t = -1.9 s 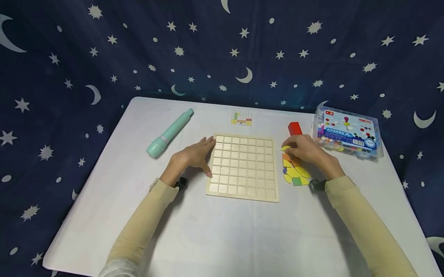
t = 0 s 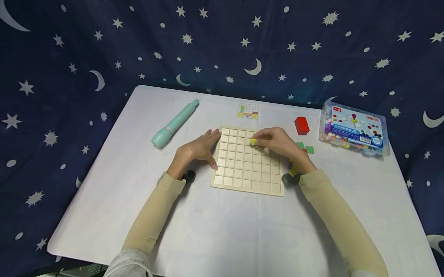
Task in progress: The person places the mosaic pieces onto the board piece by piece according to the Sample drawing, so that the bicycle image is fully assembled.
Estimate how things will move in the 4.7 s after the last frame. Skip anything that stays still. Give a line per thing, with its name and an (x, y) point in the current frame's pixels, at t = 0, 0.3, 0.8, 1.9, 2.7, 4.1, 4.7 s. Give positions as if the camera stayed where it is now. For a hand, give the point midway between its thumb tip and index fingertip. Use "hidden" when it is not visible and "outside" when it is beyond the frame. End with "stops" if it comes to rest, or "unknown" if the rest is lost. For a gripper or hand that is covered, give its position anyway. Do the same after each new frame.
yellow quarter-circle mosaic tile: (253, 142) (246, 146) (240, 148) stops
green square mosaic tile: (300, 145) (300, 145) (300, 145) (300, 145) (300, 146) (280, 140) (266, 139)
right hand: (255, 142) (248, 145) (241, 147) (263, 143) (301, 146) (284, 136) (269, 134)

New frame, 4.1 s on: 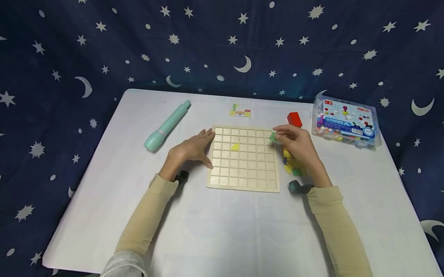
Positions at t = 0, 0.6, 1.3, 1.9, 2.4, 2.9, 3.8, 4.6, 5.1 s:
green square mosaic tile: (273, 137) (259, 137) (255, 137) (244, 143) (232, 144) (226, 145) stops
right hand: (277, 132) (262, 131) (257, 131) (247, 140) (235, 143) (228, 144) (231, 144) (239, 148) (238, 147)

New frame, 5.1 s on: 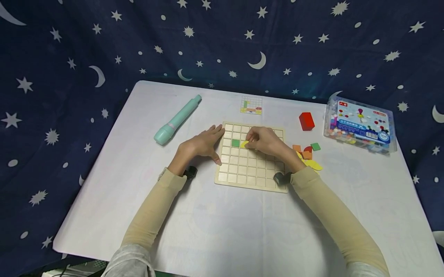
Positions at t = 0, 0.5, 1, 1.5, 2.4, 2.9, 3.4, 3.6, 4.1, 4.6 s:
right hand: (248, 145) (247, 142) (250, 140) (247, 142) (244, 141) (244, 142) (245, 141) (249, 141) (272, 146) (295, 155)

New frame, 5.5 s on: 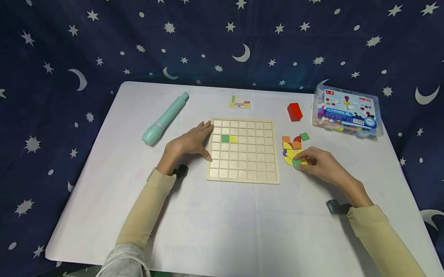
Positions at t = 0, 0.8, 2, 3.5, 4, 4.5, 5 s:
green square mosaic tile: (297, 163) (295, 155) (250, 148) (225, 146) stops
right hand: (299, 165) (298, 155) (254, 146) (227, 147) (249, 143) (283, 137) (303, 135)

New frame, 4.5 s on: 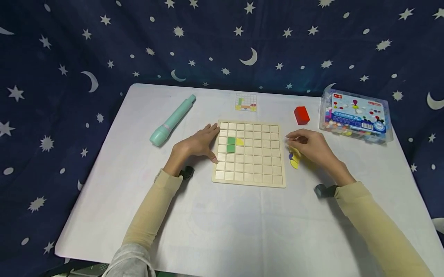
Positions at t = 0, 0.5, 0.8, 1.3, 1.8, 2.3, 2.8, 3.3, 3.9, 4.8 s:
green square mosaic tile: (312, 140) (312, 139) (311, 139) (311, 139) (310, 141) (295, 144) (268, 151) (246, 155) (232, 155) (230, 157)
right hand: (290, 141) (310, 138) (314, 139) (314, 140) (315, 138) (301, 140) (272, 150) (249, 155) (235, 156) (235, 157)

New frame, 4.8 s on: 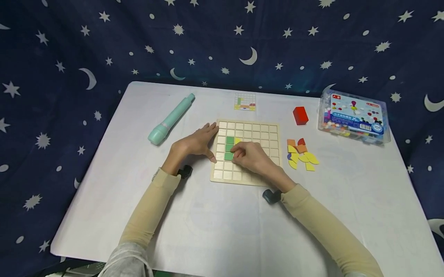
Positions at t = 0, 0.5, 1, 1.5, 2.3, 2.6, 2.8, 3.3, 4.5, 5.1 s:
yellow quarter-circle mosaic tile: (292, 149) (292, 149) (291, 149) (291, 149) (288, 149) (282, 148) (273, 148) (258, 151) (223, 162) (218, 165)
right hand: (234, 157) (251, 155) (280, 153) (296, 151) (293, 151) (286, 151) (277, 152) (257, 153) (225, 161) (220, 164)

